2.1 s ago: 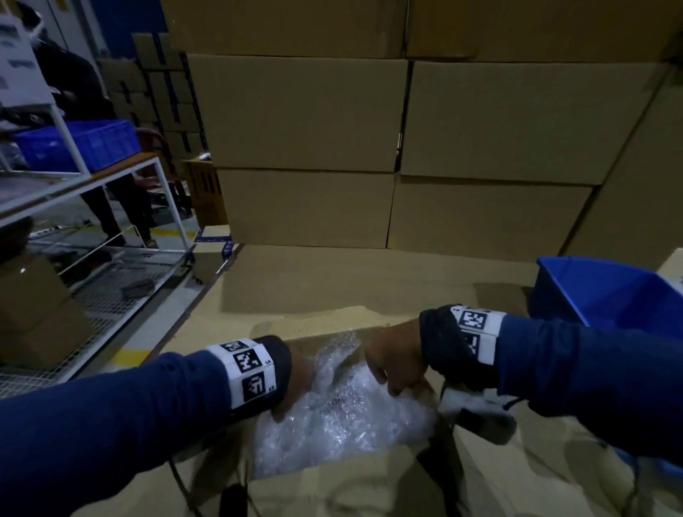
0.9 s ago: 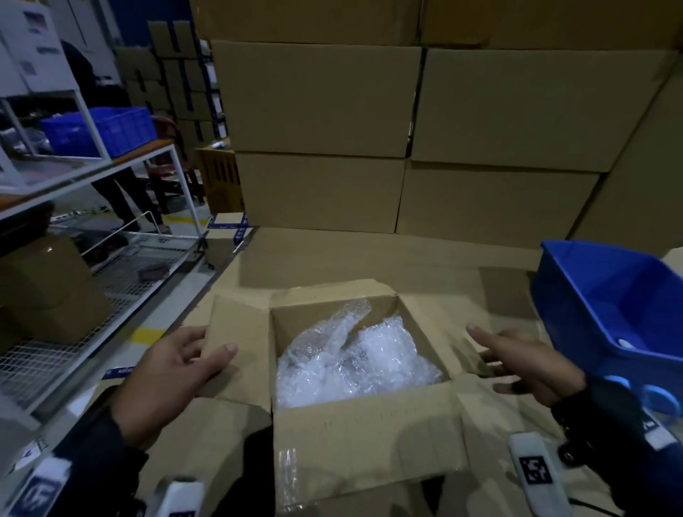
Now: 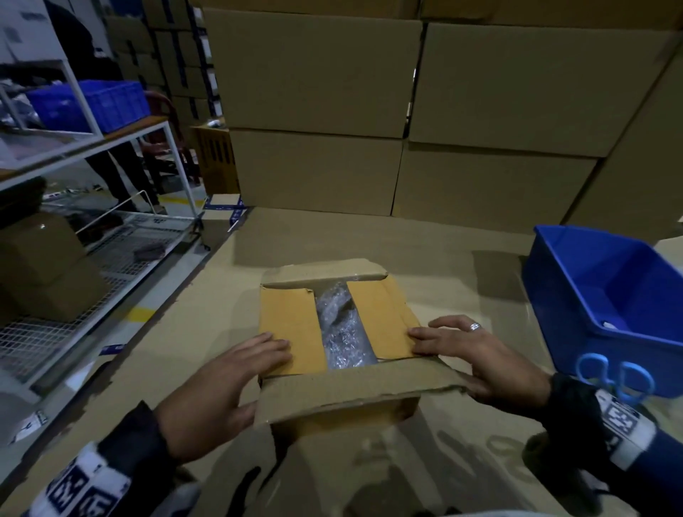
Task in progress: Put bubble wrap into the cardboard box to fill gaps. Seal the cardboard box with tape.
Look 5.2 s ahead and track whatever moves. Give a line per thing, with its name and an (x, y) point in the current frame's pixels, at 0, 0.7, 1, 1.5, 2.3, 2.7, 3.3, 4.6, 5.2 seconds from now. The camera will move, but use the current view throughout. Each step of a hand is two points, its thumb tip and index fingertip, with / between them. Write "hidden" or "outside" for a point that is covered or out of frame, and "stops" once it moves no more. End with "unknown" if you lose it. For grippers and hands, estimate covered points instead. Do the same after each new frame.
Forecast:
roll of clear packing tape: hidden (612, 415) (612, 415) (612, 415) (634, 428) (626, 429) (517, 398) (499, 418) (510, 414)
blue-handled scissors: (614, 389) (614, 389) (614, 389) (614, 389) (625, 402) (618, 391) (588, 370) (559, 391) (565, 398)
left hand: (284, 410)/(295, 353) (290, 290)/(257, 269) (281, 297)/(292, 280) (300, 394)/(295, 301) (516, 444)/(504, 379) (551, 458)/(542, 415) (509, 427)/(479, 347) (477, 376)/(480, 384) (467, 377)/(482, 388)
right hand: (431, 371)/(408, 349) (400, 322)/(398, 326) (400, 322)/(397, 325) (409, 335)/(401, 324) (624, 452)/(641, 433) (627, 445)/(623, 435) (529, 403)/(522, 411) (560, 396)/(550, 389) (572, 396)/(555, 388)

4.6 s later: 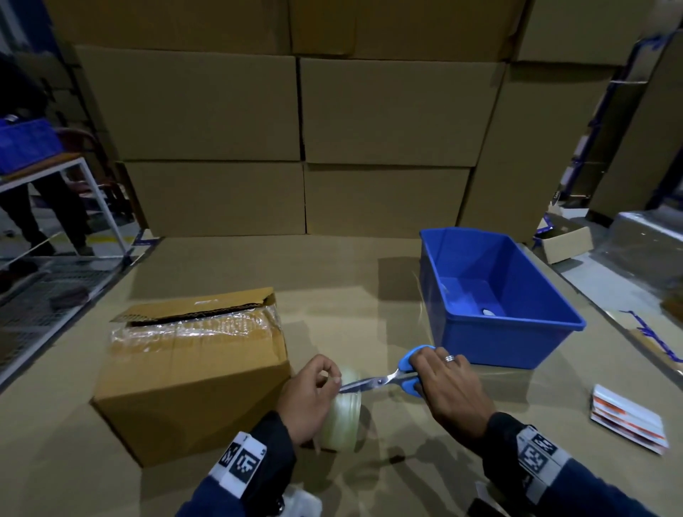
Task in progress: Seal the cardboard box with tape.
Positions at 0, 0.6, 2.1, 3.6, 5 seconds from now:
roll of clear packing tape: (340, 410) (343, 404) (355, 396) (314, 343) (396, 391)
blue-handled scissors: (395, 376) (392, 382) (409, 359) (391, 383) (391, 383)
left hand: (339, 374)/(340, 382) (325, 377)/(335, 385) (342, 404)/(357, 379) (12, 276)/outside (343, 373)/(348, 393)
right hand: (411, 381)/(405, 376) (406, 379)/(407, 374) (414, 364)/(430, 360) (306, 328)/(341, 345) (438, 396)/(423, 403)

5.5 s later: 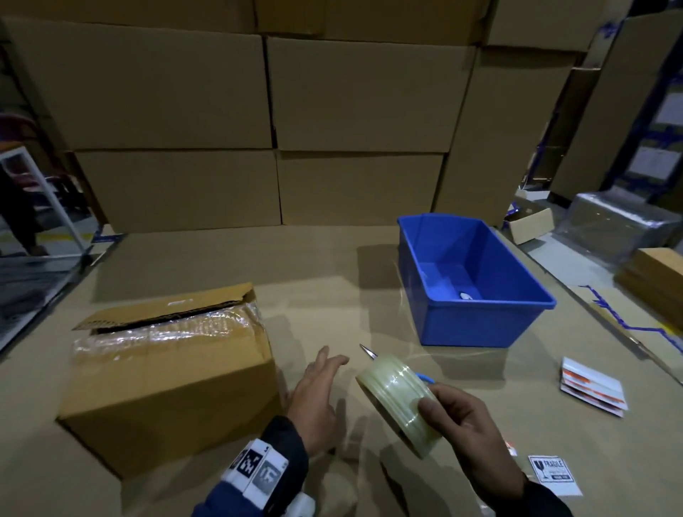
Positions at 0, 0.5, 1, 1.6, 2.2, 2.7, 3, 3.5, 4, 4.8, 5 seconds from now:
roll of clear packing tape: (399, 405) (406, 400) (390, 416) (362, 434) (353, 408) (329, 380) (322, 381) (322, 378) (324, 382) (326, 395) (327, 390)
left hand: (319, 409)/(353, 357) (333, 390)/(340, 357) (350, 383)/(350, 351) (348, 378)/(351, 353) (329, 368)/(345, 365) (343, 407)/(357, 374) (329, 428)/(354, 378) (327, 436)/(354, 376) (328, 441)/(354, 382) (330, 364)/(357, 390) (330, 369)/(359, 390)
right hand: (418, 404)/(410, 420) (433, 395)/(420, 412) (410, 417)/(408, 441) (375, 450)/(374, 445) (361, 443)/(358, 411) (365, 379)/(360, 347) (339, 387)/(335, 349) (342, 408)/(334, 382) (333, 408)/(337, 390) (316, 429)/(332, 399) (322, 422)/(337, 418)

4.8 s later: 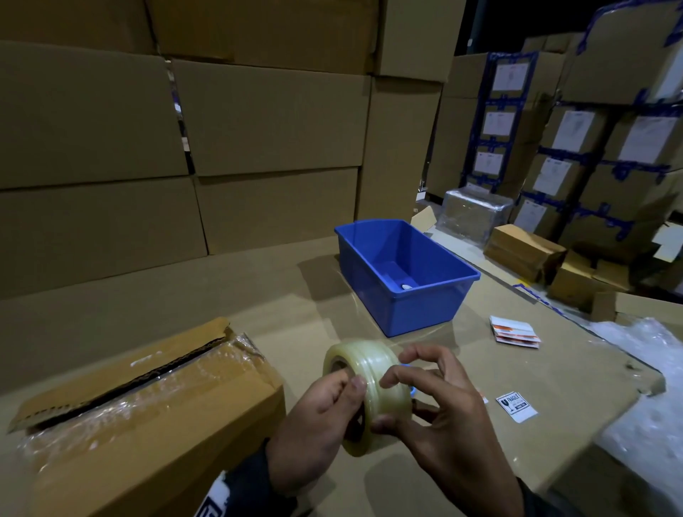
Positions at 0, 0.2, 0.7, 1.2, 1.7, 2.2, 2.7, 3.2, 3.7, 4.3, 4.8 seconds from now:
roll of clear packing tape: (366, 394) (364, 390) (363, 385) (364, 378) (366, 384) (365, 380) (369, 380) (362, 379) (360, 376) (358, 369) (354, 366)
left hand: (364, 365)/(385, 383) (364, 369)/(388, 382) (364, 359)/(385, 367) (362, 364)/(388, 362) (361, 364)/(383, 361) (369, 354)/(391, 362) (364, 354)/(391, 363) (361, 349)/(377, 350) (355, 359)/(379, 357) (352, 350)/(378, 351) (359, 349)/(379, 345)
right hand: (365, 430)/(379, 394) (368, 422)/(385, 411) (368, 416)/(379, 399) (371, 409)/(387, 398) (370, 409)/(384, 394) (374, 407)/(387, 402) (374, 403)/(387, 388) (368, 407)/(382, 394) (366, 401)/(378, 375) (367, 393)/(371, 355) (364, 391)/(380, 362)

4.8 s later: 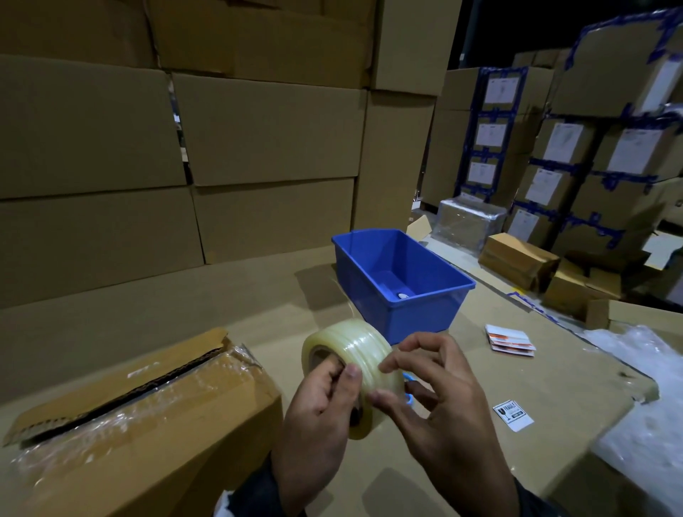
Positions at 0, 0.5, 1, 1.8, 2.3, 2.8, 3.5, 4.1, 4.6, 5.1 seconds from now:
roll of clear packing tape: (352, 375) (358, 370) (355, 364) (433, 390) (479, 405) (466, 399) (397, 380) (374, 362) (367, 368) (369, 369)
left hand: (357, 359)/(377, 355) (371, 360)/(384, 352) (365, 356)/(381, 353) (387, 401)/(390, 392) (416, 399)/(416, 388) (406, 378)/(409, 358) (380, 350)/(394, 370) (368, 338)/(384, 354) (348, 329)/(369, 350) (347, 338)/(371, 347)
right hand: (362, 400)/(377, 371) (366, 405)/(385, 412) (369, 404)/(385, 398) (429, 407)/(445, 381) (480, 426)/(492, 399) (466, 419)/(482, 390) (406, 401)/(421, 360) (397, 378)/(393, 357) (376, 402)/(384, 357) (369, 410)/(390, 410)

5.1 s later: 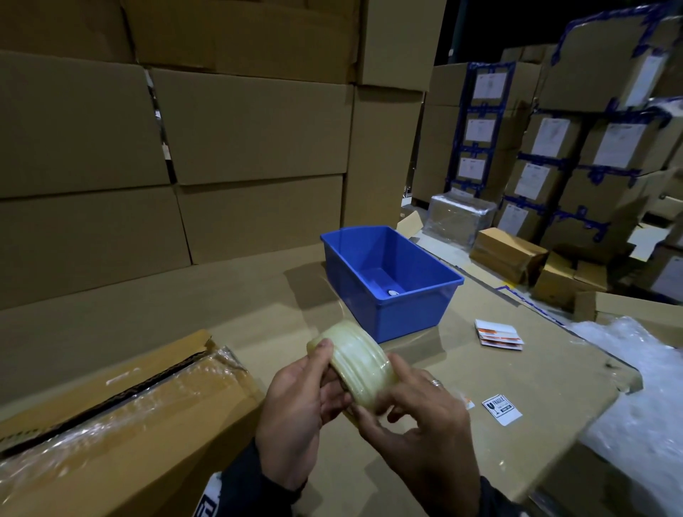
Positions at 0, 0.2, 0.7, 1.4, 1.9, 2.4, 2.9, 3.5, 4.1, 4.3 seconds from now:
roll of clear packing tape: (354, 370) (353, 372) (355, 370) (358, 370) (348, 360) (346, 357) (352, 359) (346, 384) (342, 417) (338, 423)
left hand: (331, 339)/(356, 348) (327, 336)/(353, 348) (323, 331)/(338, 361) (322, 327)/(350, 335) (331, 337)/(355, 337) (333, 343)/(356, 344) (348, 357)/(356, 349) (350, 391)/(354, 370) (331, 411)/(354, 415) (337, 414)/(354, 421)
right hand: (354, 413)/(375, 412) (351, 413)/(376, 386) (341, 412)/(375, 372) (368, 391)/(378, 357) (354, 398)/(369, 369) (356, 400)/(366, 386) (353, 409)/(379, 352) (358, 423)/(357, 375) (348, 435)/(350, 415) (347, 444)/(351, 422)

